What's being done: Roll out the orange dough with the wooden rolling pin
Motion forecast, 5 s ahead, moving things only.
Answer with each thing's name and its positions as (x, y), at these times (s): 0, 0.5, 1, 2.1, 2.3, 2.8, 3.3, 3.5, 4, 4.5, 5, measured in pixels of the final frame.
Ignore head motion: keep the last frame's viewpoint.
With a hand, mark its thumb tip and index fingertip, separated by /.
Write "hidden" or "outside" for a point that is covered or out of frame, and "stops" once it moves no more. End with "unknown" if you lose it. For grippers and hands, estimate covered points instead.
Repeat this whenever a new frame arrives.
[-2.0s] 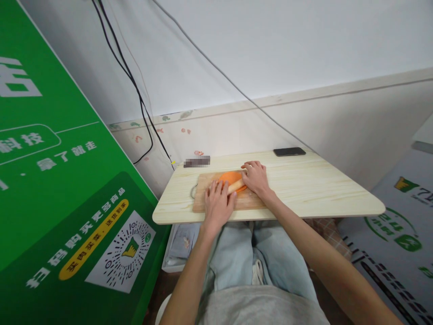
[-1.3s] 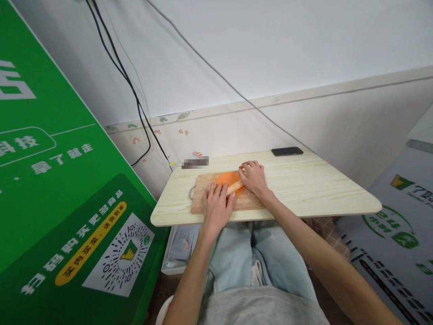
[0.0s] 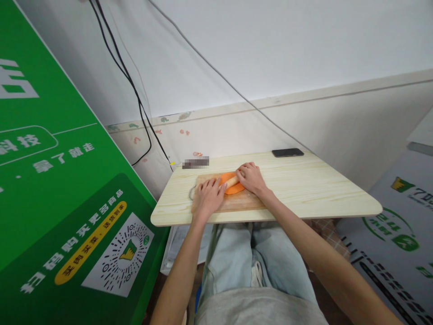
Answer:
left hand: (224, 184)/(223, 180) (221, 183)/(221, 183) (217, 182)/(218, 180) (211, 182)/(209, 180) (211, 182)/(208, 181) (211, 182)/(208, 180) (214, 184)/(207, 173) (215, 184)/(212, 175) (215, 181)/(215, 179) (216, 182)/(217, 185) (216, 182)/(218, 189)
right hand: (238, 170)/(237, 174) (241, 168)/(241, 174) (245, 168)/(245, 174) (244, 167)/(244, 175) (244, 167)/(244, 175) (243, 167)/(244, 175) (244, 165)/(243, 174) (243, 168)/(242, 169) (243, 174)/(243, 171) (244, 179)/(243, 172) (245, 187)/(244, 176)

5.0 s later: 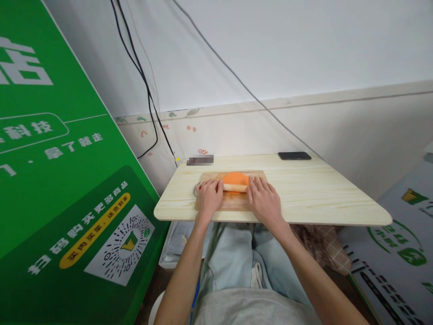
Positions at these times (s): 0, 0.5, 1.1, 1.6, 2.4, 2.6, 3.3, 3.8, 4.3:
left hand: (220, 181)/(222, 187) (223, 182)/(223, 176) (225, 183)/(223, 174) (224, 183)/(223, 179) (224, 182)/(222, 177) (224, 183)/(222, 180) stops
right hand: (249, 188)/(249, 177) (248, 183)/(248, 177) (248, 173)/(247, 175) (248, 175)/(247, 173) (247, 172)/(247, 173) (247, 173)/(247, 172) (248, 173)/(249, 174) (251, 184)/(251, 175) (247, 172)/(247, 173)

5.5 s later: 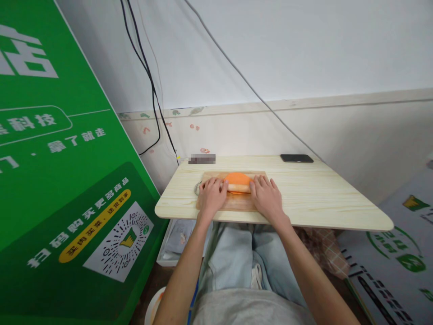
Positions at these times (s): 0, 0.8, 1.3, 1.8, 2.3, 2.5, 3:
right hand: (252, 183)/(254, 178) (250, 173)/(251, 174) (253, 177)/(252, 179) (253, 183)/(253, 178) (236, 174)/(237, 169) stops

